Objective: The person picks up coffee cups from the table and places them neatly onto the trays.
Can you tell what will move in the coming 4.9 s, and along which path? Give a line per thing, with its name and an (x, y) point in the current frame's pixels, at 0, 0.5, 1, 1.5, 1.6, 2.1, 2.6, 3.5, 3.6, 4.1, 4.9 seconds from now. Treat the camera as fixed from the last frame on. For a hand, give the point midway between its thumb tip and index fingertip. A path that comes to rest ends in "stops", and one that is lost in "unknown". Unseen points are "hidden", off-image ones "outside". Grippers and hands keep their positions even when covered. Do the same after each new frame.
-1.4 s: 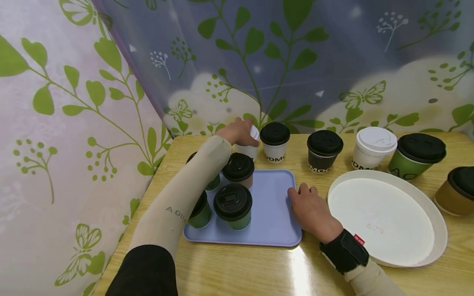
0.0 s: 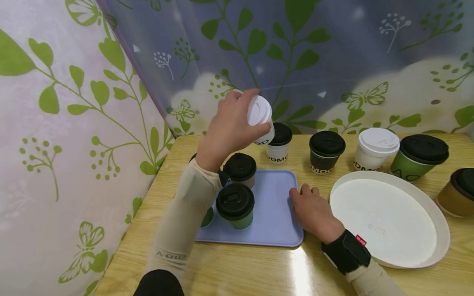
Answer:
white paper cup with white lid: (259, 120) (284, 140) (301, 153) (298, 154) (296, 154) (290, 156) (288, 158) (286, 161) stops
left hand: (262, 110) (284, 129) (304, 144) (302, 143) (301, 143) (294, 144) (293, 147) (290, 151) stops

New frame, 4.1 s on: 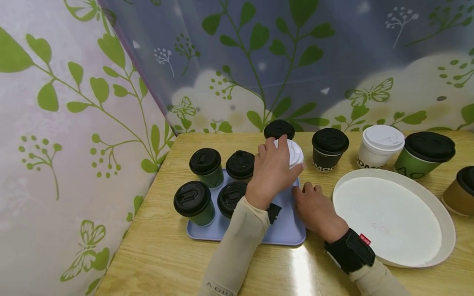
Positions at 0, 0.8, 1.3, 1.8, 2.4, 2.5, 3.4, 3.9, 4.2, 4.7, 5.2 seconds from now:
left hand: (291, 150) (291, 151) (289, 153) (289, 153) (290, 154) (290, 154) (291, 154) (297, 165) (282, 184) (261, 147) (278, 125)

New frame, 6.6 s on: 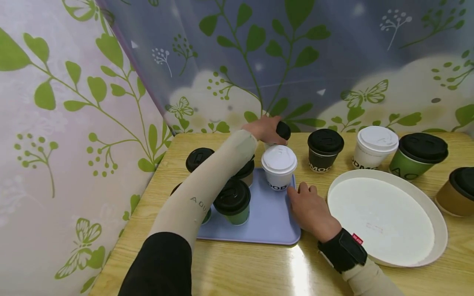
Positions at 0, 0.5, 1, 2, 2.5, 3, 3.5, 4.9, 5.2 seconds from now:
white paper cup with black lid: (277, 136) (275, 129) (275, 115) (270, 157) (261, 177) (269, 205) (271, 211) stops
left hand: (282, 131) (278, 121) (278, 106) (279, 146) (273, 170) (277, 195) (277, 205) stops

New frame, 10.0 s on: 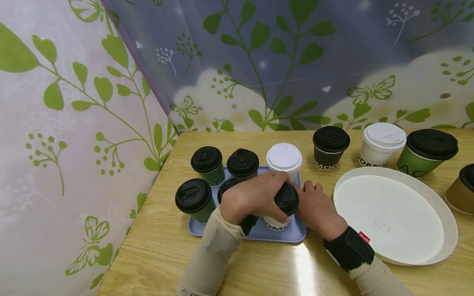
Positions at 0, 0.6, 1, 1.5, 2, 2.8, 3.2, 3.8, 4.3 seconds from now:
left hand: (286, 201) (287, 200) (286, 201) (286, 201) (287, 201) (291, 199) (315, 201) (338, 199) (335, 205)
right hand: (291, 192) (292, 193) (292, 193) (292, 193) (291, 194) (306, 196) (337, 193) (359, 174) (329, 141)

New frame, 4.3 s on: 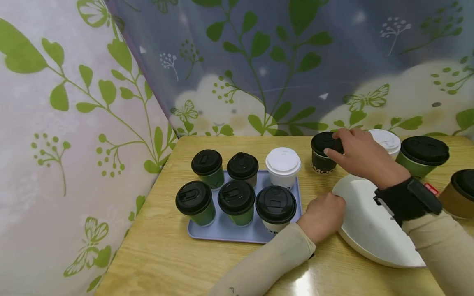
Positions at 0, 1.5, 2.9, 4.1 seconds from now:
black paper cup with black lid: (326, 152) (324, 151) (349, 156) (380, 176)
right hand: (326, 145) (310, 138) (335, 142) (360, 159)

